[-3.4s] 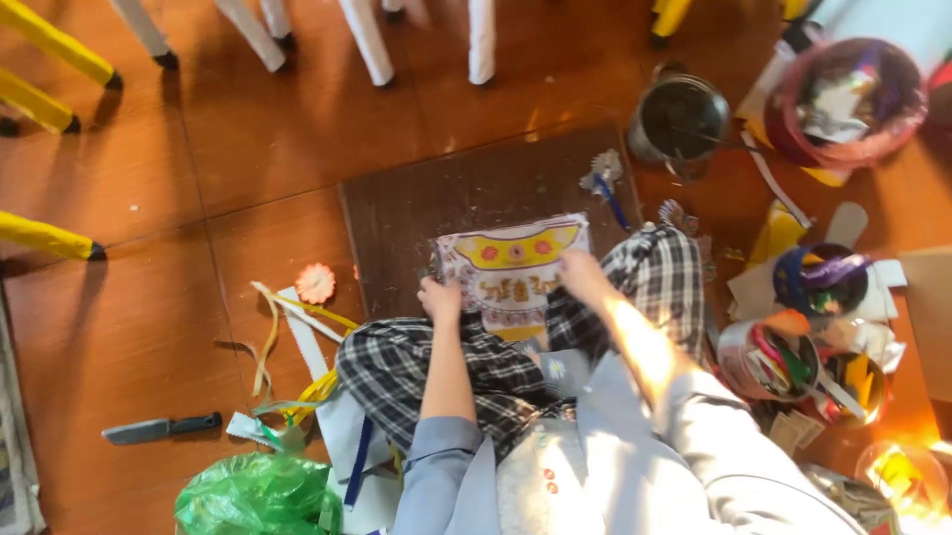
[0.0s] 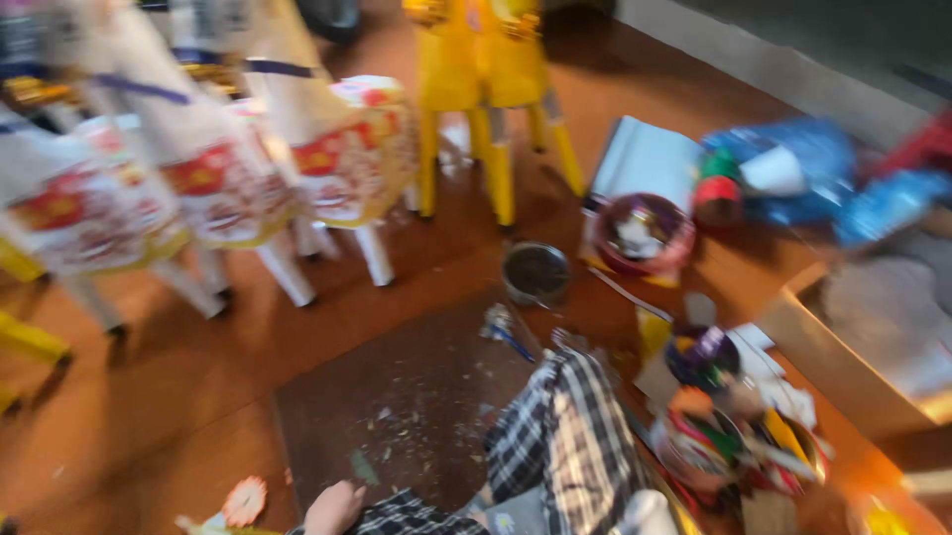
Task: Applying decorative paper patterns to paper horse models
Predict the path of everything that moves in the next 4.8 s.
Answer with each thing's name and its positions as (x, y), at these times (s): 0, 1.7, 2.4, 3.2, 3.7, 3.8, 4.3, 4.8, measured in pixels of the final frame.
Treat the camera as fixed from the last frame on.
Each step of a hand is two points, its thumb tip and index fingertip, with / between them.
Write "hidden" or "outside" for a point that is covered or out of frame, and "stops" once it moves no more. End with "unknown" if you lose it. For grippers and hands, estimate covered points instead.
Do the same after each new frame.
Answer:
plastic packet of yellow and red patterned paper: hidden hidden (323, 511) (392, 527) (383, 529) (384, 501) (352, 437) (394, 410)
left hand: (365, 490)/(360, 497) (372, 457)/(386, 455) outside/(296, 497) (370, 478)/(388, 463) (338, 465)/(343, 448) (337, 460)/(340, 444) (309, 466)/(305, 452) (363, 463)/(348, 459)

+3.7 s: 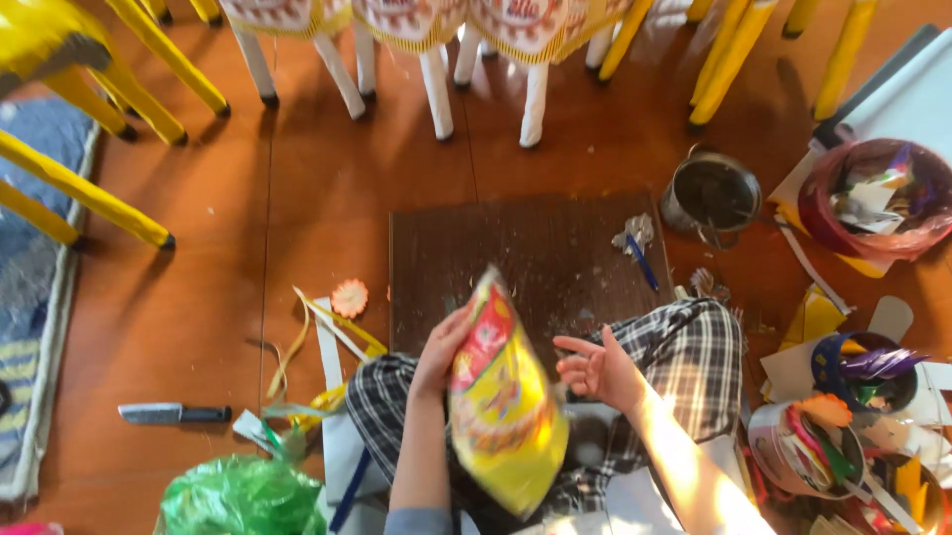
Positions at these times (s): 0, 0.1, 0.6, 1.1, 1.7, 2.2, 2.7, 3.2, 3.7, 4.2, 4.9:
plastic packet of yellow and red patterned paper: (503, 398) (506, 372) (486, 299) (518, 285) (515, 292) (518, 282) (519, 280) (522, 280) (526, 283) (538, 282) (548, 279)
left hand: (478, 325)/(482, 309) (475, 318)/(477, 302) (442, 308)/(440, 294) (478, 321)/(463, 310) (475, 324)/(468, 313) (450, 306)/(464, 314) (467, 319)/(446, 288) (464, 311)/(465, 302) (475, 326)/(479, 304) (476, 329)/(489, 302) (479, 318)/(481, 309)
right hand: (606, 326)/(558, 340) (590, 332)/(550, 355) (548, 330)/(557, 289) (529, 341)/(536, 333) (536, 349)/(541, 365) (494, 353)/(499, 351) (514, 357)/(499, 350) (514, 358)/(494, 354) (513, 358)/(507, 348) (522, 355)/(514, 342) (514, 334)/(526, 338)

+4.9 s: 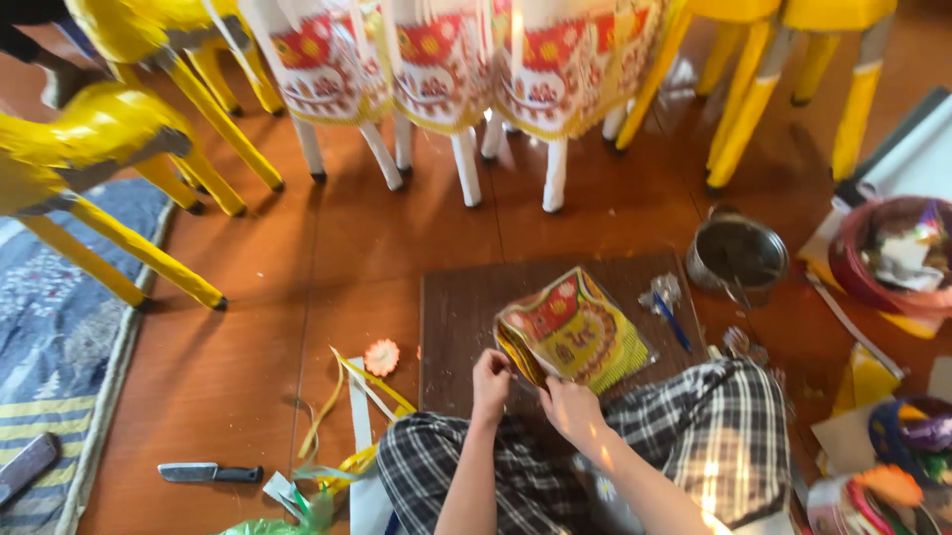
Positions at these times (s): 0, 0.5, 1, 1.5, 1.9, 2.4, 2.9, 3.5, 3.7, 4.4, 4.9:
left hand: (506, 373)/(508, 363) (537, 374)/(536, 377) (525, 373)/(527, 372) (531, 365)/(532, 377) (513, 366)/(522, 377) (504, 357)/(522, 370) (511, 365)/(521, 373) (522, 362)/(528, 374) (522, 359)/(526, 369) (385, 95)/(343, 41) (435, 217)/(406, 156)
right hand: (541, 389)/(553, 393) (545, 379)/(550, 378) (543, 394)/(544, 395) (543, 411)/(549, 412) (537, 404)/(524, 384) (534, 409)/(540, 406) (540, 411)/(532, 404) (533, 397)/(516, 382) (545, 409)/(535, 402) (548, 399)/(553, 403) (552, 397)/(556, 404)

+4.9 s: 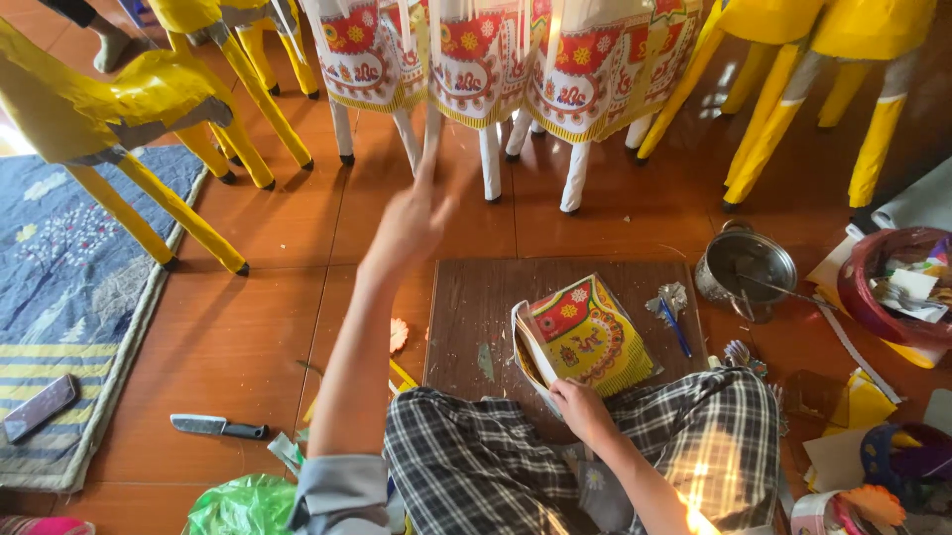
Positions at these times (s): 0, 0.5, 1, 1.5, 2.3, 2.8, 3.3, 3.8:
left hand: (456, 199)/(436, 138) (536, 235)/(536, 166) (509, 355)/(502, 320) (505, 372)/(497, 351) (500, 375)/(501, 363) (508, 375)/(509, 364) (498, 302)/(473, 270) (634, 243)/(632, 145)

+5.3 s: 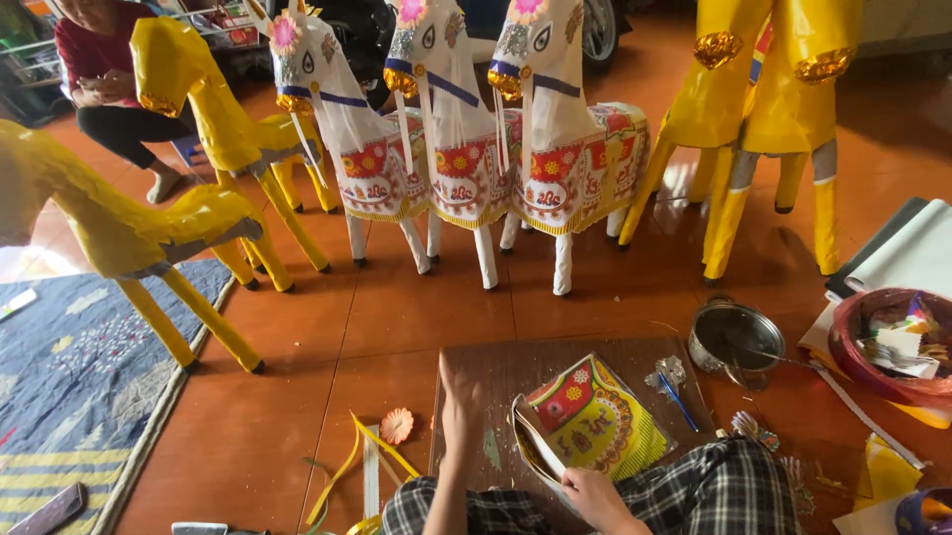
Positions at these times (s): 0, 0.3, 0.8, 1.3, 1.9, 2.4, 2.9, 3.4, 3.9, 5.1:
left hand: (473, 391)/(451, 364) (505, 438)/(477, 416) (530, 448)/(519, 435) (533, 458)/(514, 427) (525, 466)/(508, 455) (539, 460)/(541, 477) (543, 457)/(530, 482) stops
right hand: (564, 486)/(569, 493) (572, 485)/(558, 479) (571, 493)/(565, 491) (559, 489)/(554, 477) (563, 494)/(549, 481) (565, 490)/(549, 476) (569, 489)/(555, 475) stops

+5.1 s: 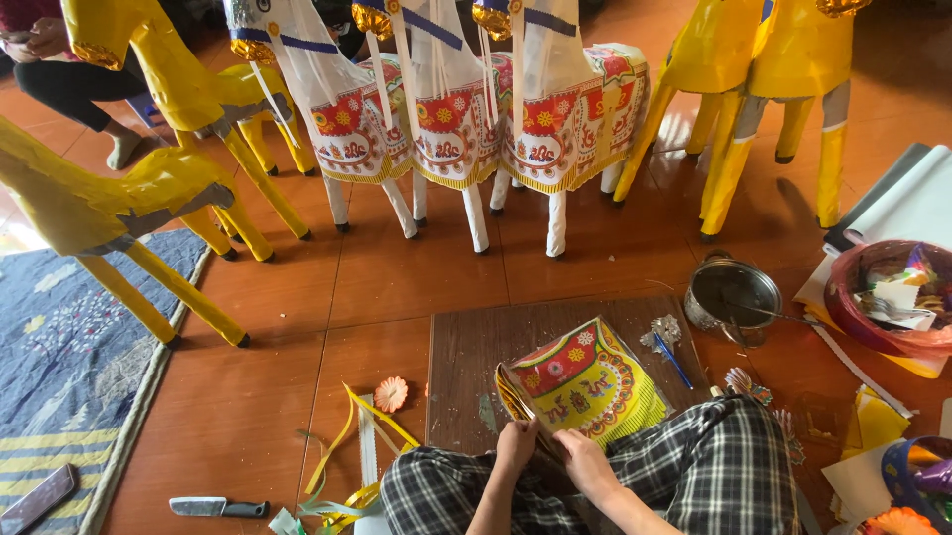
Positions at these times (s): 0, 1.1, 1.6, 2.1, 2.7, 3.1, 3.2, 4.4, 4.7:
left hand: (538, 415)/(528, 442) (535, 427)/(542, 437) (534, 427)/(540, 434) (538, 423)/(543, 430) (547, 426)/(545, 427) (547, 420)/(549, 423) (546, 421)/(547, 423) (558, 434)/(553, 434) (557, 435)/(552, 440)

